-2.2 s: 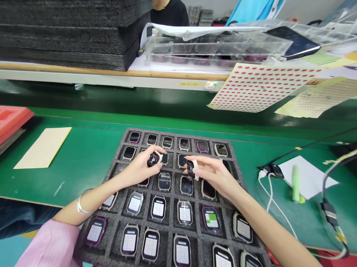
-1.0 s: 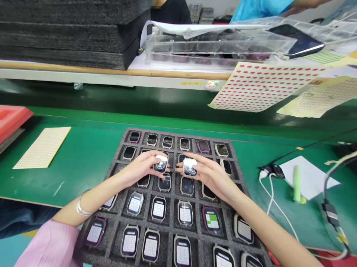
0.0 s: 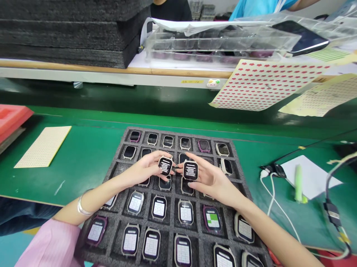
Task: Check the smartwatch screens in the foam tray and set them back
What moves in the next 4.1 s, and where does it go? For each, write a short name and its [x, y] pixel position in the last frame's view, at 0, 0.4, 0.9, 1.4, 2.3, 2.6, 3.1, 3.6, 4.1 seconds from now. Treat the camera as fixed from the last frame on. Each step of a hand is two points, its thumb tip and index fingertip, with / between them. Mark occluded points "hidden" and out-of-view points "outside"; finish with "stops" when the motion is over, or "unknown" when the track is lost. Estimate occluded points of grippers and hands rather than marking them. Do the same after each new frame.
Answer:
silver smartwatch: [165, 165] [164, 166] [164, 168] [153, 162] [164, 166] [162, 168] [161, 170] [158, 167] [158, 167]
silver smartwatch: [191, 171] [222, 193] [233, 192] [233, 191] stops
silver smartwatch: [209, 190] [209, 190] [209, 190] [206, 188] [190, 165] [186, 169] [186, 172] stops
left hand: [166, 170]/[174, 157] [172, 166]/[173, 159] [172, 168]/[173, 158] [160, 174]/[161, 150] [174, 175]/[174, 157] [171, 175]/[173, 163] [167, 176]/[171, 165] [165, 173]/[169, 162] [165, 172]/[170, 160]
right hand: [190, 183]/[184, 151] [222, 202]/[213, 180] [229, 197]/[221, 183] [200, 188]/[201, 189] [192, 163]/[184, 151] [190, 169]/[181, 156] [188, 170]/[179, 158] stops

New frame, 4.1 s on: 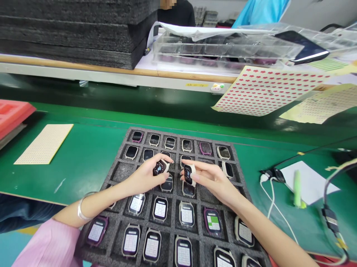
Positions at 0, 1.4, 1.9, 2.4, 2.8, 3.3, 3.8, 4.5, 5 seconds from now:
silver smartwatch: [161, 168] [166, 168] [168, 170] [166, 171] [165, 170] [127, 169] [125, 172] stops
silver smartwatch: [147, 184] [147, 184] [147, 184] [147, 184] [147, 184] [147, 184] [148, 182] [169, 168] [165, 166]
left hand: [167, 173]/[172, 161] [167, 168]/[174, 158] [169, 171]/[176, 159] [174, 169]/[176, 159] [173, 172]/[174, 158] [130, 174]/[133, 155] [148, 176]/[144, 175] [174, 155]/[177, 152] [170, 169]/[171, 152]
right hand: [191, 174]/[182, 160] [194, 169]/[184, 156] [192, 171]/[186, 155] [194, 171]/[187, 152] [194, 170]/[187, 151] [191, 176]/[182, 161] [194, 180]/[187, 165] [199, 176]/[189, 161] [193, 174]/[185, 161]

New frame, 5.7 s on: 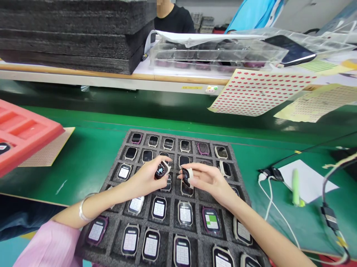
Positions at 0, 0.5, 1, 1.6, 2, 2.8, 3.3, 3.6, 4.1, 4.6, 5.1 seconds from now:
silver smartwatch: [187, 177] [189, 177] [188, 176] [189, 175] [190, 175] [190, 173] [190, 174] [198, 182] [208, 190] [208, 192] [207, 194]
silver smartwatch: [162, 170] [160, 168] [161, 167] [157, 165] [159, 165] [167, 169] [168, 171] [168, 173] [168, 176] [156, 173] hidden
silver smartwatch: [187, 190] [187, 190] [187, 190] [187, 190] [187, 190] [187, 190] [187, 190] [187, 190] [187, 190] [188, 188] [193, 166]
left hand: [166, 176]/[172, 162] [165, 175]/[171, 159] [166, 174]/[171, 157] [161, 169]/[167, 155] [165, 172]/[169, 156] [170, 174]/[173, 161] [170, 173]/[172, 162] [173, 174]/[174, 165] [176, 176]/[175, 169] [159, 182]/[161, 160] [168, 181]/[163, 178]
right hand: [189, 178]/[183, 165] [191, 181]/[184, 167] [190, 179]/[184, 166] [190, 176]/[185, 165] [191, 176]/[184, 164] [191, 170]/[182, 158] [187, 182]/[182, 158] [197, 190]/[188, 170] [201, 194]/[193, 182] [183, 188]/[184, 189] [191, 166]/[185, 151]

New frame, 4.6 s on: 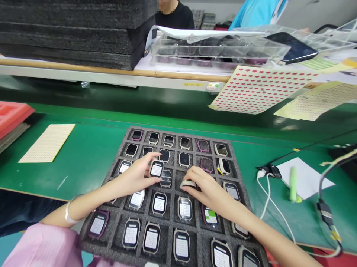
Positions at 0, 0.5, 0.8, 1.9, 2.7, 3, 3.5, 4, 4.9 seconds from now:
silver smartwatch: [189, 183] [194, 162] [193, 165] [189, 169] [190, 171] [190, 173] [188, 172] [190, 173] [189, 169]
silver smartwatch: [166, 178] [166, 178] [172, 177] [167, 166] [167, 165] [167, 166] [166, 165] [165, 164] [171, 163]
left hand: [160, 178]/[162, 157] [168, 177]/[164, 174] [173, 181]/[168, 178] [173, 174]/[176, 159] [170, 174]/[175, 163] [170, 175]/[175, 164] [169, 174]/[174, 163] [169, 173]/[174, 161] [171, 168]/[175, 157]
right hand: [184, 184]/[184, 184] [191, 162]/[185, 148] [193, 169]/[184, 152] [190, 172]/[182, 158] [190, 174]/[183, 160] [190, 175]/[183, 161] [189, 175]/[181, 161] [191, 177]/[183, 161] [191, 169]/[184, 154]

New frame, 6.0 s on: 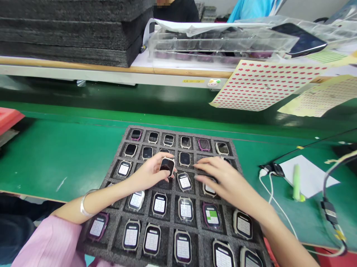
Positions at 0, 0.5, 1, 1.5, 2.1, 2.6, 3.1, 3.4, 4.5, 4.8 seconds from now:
silver smartwatch with yellow sticker: [226, 162] [226, 169] [223, 160] [192, 163] [194, 160] [189, 172] [193, 173] [194, 172] [194, 167] [193, 168]
right hand: [199, 175]/[193, 167] [218, 167]/[221, 164] [218, 150]/[213, 151] [195, 157]/[183, 149] [198, 155]/[186, 148] [196, 178]/[180, 167] [198, 181]/[181, 163] [200, 175]/[188, 162] [197, 171]/[189, 157] [196, 172]/[188, 157]

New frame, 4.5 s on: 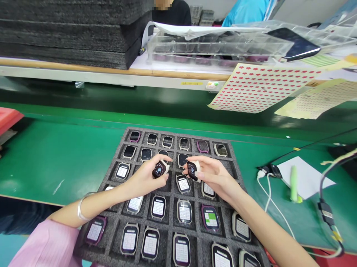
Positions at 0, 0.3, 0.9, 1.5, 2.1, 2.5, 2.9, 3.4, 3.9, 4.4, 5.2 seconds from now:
silver smartwatch: [161, 169] [162, 168] [160, 167] [162, 166] [165, 165] [165, 167] [166, 169] [167, 169] [166, 170] [167, 170] [166, 179]
silver smartwatch with yellow sticker: [193, 170] [192, 171] [192, 171] [191, 168] [192, 170] [191, 173] [193, 172] [194, 172] [213, 175] [230, 164] hidden
left hand: [165, 175]/[172, 162] [167, 175]/[173, 160] [165, 173]/[170, 160] [172, 174]/[172, 156] [167, 176]/[171, 156] [167, 177]/[172, 157] [167, 178]/[173, 159] [168, 175]/[173, 160] [173, 168]/[174, 161] [175, 173]/[174, 162] [168, 186]/[172, 172]
right hand: [195, 173]/[188, 159] [194, 174]/[186, 159] [192, 174]/[187, 160] [193, 167]/[185, 156] [187, 182]/[184, 152] [186, 186]/[182, 162] [190, 171]/[183, 158] [192, 183]/[185, 157] [207, 185]/[205, 164] [224, 168]/[224, 154] [202, 168]/[203, 160]

